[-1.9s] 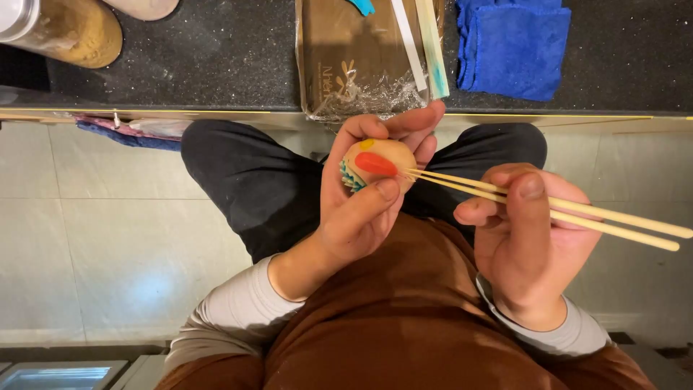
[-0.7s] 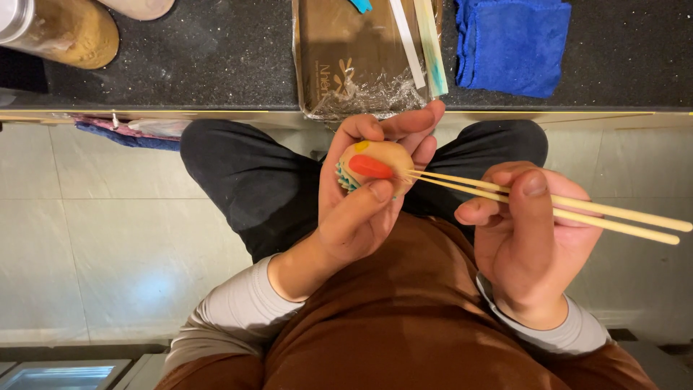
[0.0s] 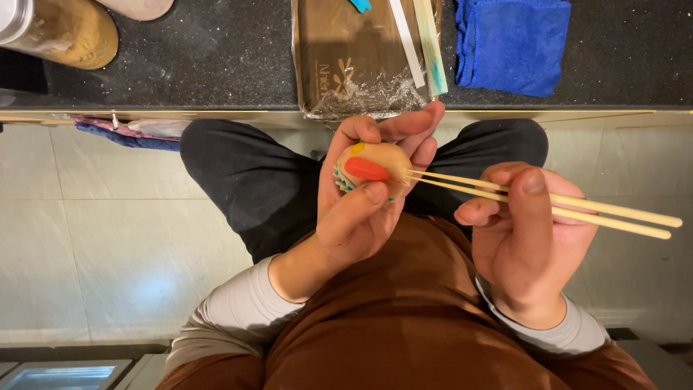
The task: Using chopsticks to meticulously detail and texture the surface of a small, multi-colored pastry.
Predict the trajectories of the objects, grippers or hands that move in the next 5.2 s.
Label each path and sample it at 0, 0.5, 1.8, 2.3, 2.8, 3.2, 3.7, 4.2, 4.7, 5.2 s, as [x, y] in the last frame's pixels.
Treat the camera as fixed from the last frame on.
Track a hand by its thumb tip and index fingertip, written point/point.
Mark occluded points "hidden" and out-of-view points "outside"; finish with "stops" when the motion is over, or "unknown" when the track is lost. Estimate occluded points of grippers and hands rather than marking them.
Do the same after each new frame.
pair of wooden chopsticks: [544, 203] [541, 204] [533, 215] [525, 213] [518, 213] [514, 215] [517, 213] [525, 209] stops
right hand: [532, 172]/[494, 177] [532, 173]/[492, 179] [530, 188]/[496, 192] [527, 190]/[496, 190] [521, 192]/[497, 192] [517, 191]/[487, 189] [515, 188]/[484, 190] [517, 182]/[488, 192] [520, 178]/[492, 186] [527, 179]/[495, 184]

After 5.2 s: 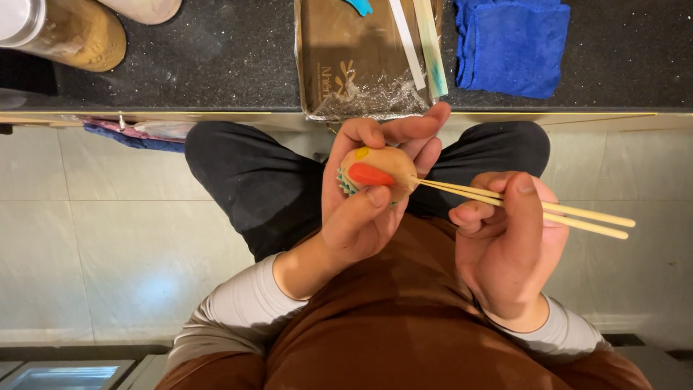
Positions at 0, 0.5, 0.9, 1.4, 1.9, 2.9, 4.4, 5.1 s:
small multi-colored pastry: [378, 174] [379, 175] [380, 176] [379, 175] [380, 173] [385, 175] [377, 152] [369, 148]
pair of wooden chopsticks: [523, 206] [523, 205] [525, 205] [528, 205] [527, 203] [534, 204] [654, 83] [630, 196]
left hand: [386, 189]/[379, 151] [387, 190]/[380, 152] [391, 192]/[386, 153] [391, 188]/[387, 153] [392, 186]/[388, 152] [399, 190]/[395, 152] [382, 149]/[394, 144] [365, 143]/[369, 112]
right hand: [525, 179]/[494, 184] [523, 179]/[493, 182] [527, 179]/[496, 184] [531, 180]/[502, 181] [528, 179]/[502, 178] [535, 180]/[503, 182] [642, 58]/[634, 69] [639, 177]/[609, 155]

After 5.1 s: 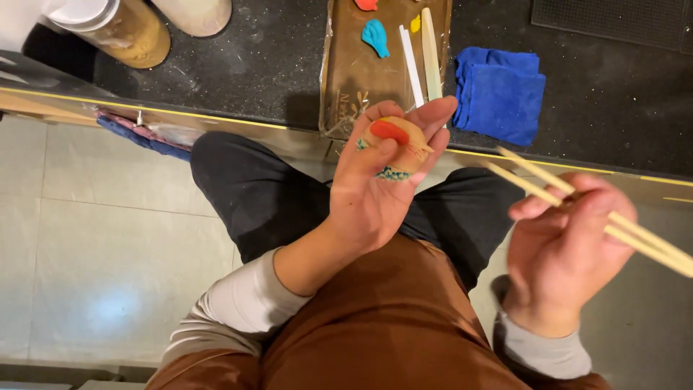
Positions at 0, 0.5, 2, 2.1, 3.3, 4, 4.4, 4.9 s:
small multi-colored pastry: [394, 148] [390, 151] [401, 189] [404, 191] stops
pair of wooden chopsticks: [596, 216] [528, 219] [549, 232] [551, 246] [543, 260] [547, 263] [548, 266] [542, 275]
left hand: [394, 143]/[397, 121] [391, 151]/[392, 124] [406, 200]/[422, 175] [409, 200]/[423, 179] [411, 201]/[428, 180] [410, 200]/[427, 178] [406, 198]/[429, 177] [403, 198]/[428, 174]
right hand: [603, 199]/[579, 182] [535, 207]/[515, 192] [554, 225]/[536, 207] [543, 239]/[522, 217] [527, 247]/[511, 233] [535, 248]/[524, 235] [537, 252]/[525, 239] [529, 262]/[517, 248]

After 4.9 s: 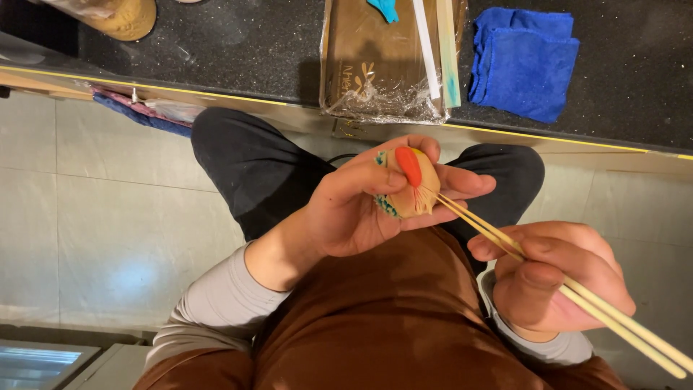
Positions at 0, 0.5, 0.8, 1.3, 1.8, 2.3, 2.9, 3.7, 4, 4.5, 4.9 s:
small multi-colored pastry: [408, 182] [409, 178] [397, 169] [386, 159] [388, 152] [410, 150] [353, 146] [367, 164] stops
pair of wooden chopsticks: [560, 281] [555, 288] [623, 237] [538, 166] [635, 143] [581, 188] [482, 97] [555, 195] [551, 200] [547, 206] [544, 204]
left hand: [404, 189]/[433, 163] [404, 185]/[430, 159] [394, 175]/[415, 149] [388, 165]/[402, 141] [395, 159]/[408, 134] [421, 159]/[427, 131] [362, 153]/[365, 125] [373, 182]/[378, 144] stops
right hand: [546, 267]/[532, 246] [539, 270]/[530, 250] [606, 196]/[617, 233] [520, 137]/[521, 131] [593, 119]/[582, 125] [505, 171]/[491, 162] [443, 90]/[440, 112] [518, 172]/[508, 174] [508, 175]/[491, 175] [505, 180]/[484, 182] [503, 179]/[481, 180]

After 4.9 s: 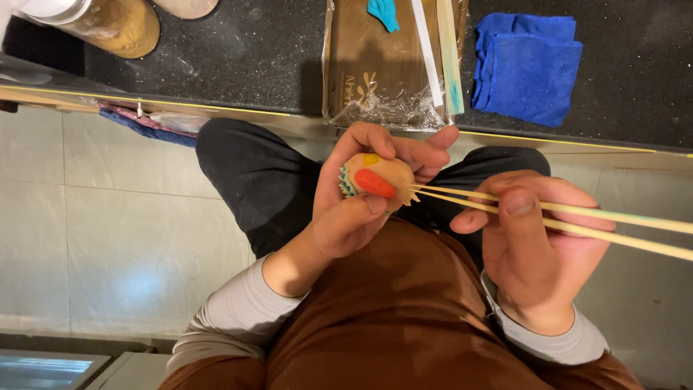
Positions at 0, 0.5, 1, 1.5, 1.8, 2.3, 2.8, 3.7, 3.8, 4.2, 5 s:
small multi-colored pastry: [378, 182] [377, 182] [376, 182] [374, 184] [374, 184] [376, 186] [378, 186] [382, 184] [382, 183] [383, 182] [389, 171]
pair of wooden chopsticks: [556, 216] [555, 215] [551, 213] [543, 212] [532, 206] [521, 198] [510, 194] [529, 200] [527, 200] [526, 200] [590, 188]
left hand: [385, 201]/[388, 163] [385, 199]/[386, 161] [382, 200]/[383, 161] [378, 202]/[380, 158] [377, 204]/[379, 160] [377, 206]/[381, 163] [380, 205]/[382, 163] [385, 206]/[386, 162] [386, 204]/[386, 161] [387, 201]/[388, 161] [396, 182]/[404, 150]
right hand: [512, 190]/[489, 191] [511, 189]/[488, 189] [510, 186]/[481, 191] [511, 186]/[483, 186] [509, 181]/[484, 184] [499, 176]/[474, 180] [494, 176]/[473, 176] [509, 178]/[486, 182] [505, 178]/[485, 187] [509, 178]/[487, 180] [578, 162]/[565, 169]

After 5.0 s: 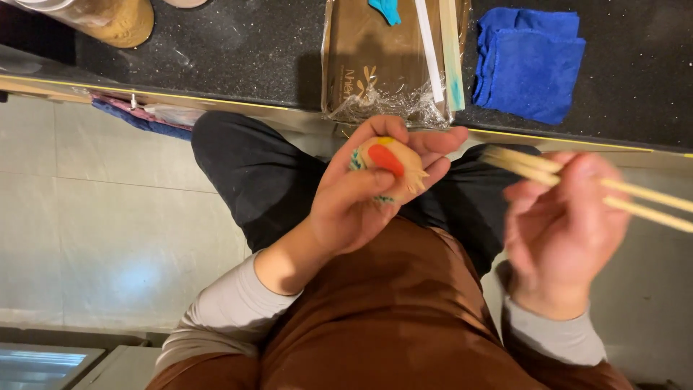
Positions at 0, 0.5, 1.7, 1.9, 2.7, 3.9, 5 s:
small multi-colored pastry: [389, 169] [399, 172] [408, 207] [408, 207] [406, 208] [402, 209] [400, 201]
pair of wooden chopsticks: [590, 188] [602, 122] [576, 283] [574, 285] [564, 282] stops
left hand: [396, 181]/[404, 148] [398, 161]/[419, 156] [406, 196]/[442, 196] [408, 196]/[443, 197] [409, 196]/[439, 200] [396, 204]/[434, 205] [389, 194]/[429, 190]
right hand: [579, 162]/[566, 168] [572, 98]/[568, 104] [545, 270]/[526, 243] [534, 268]/[527, 243] [513, 257]/[511, 241] [522, 266]/[510, 246] [543, 275]/[533, 252]

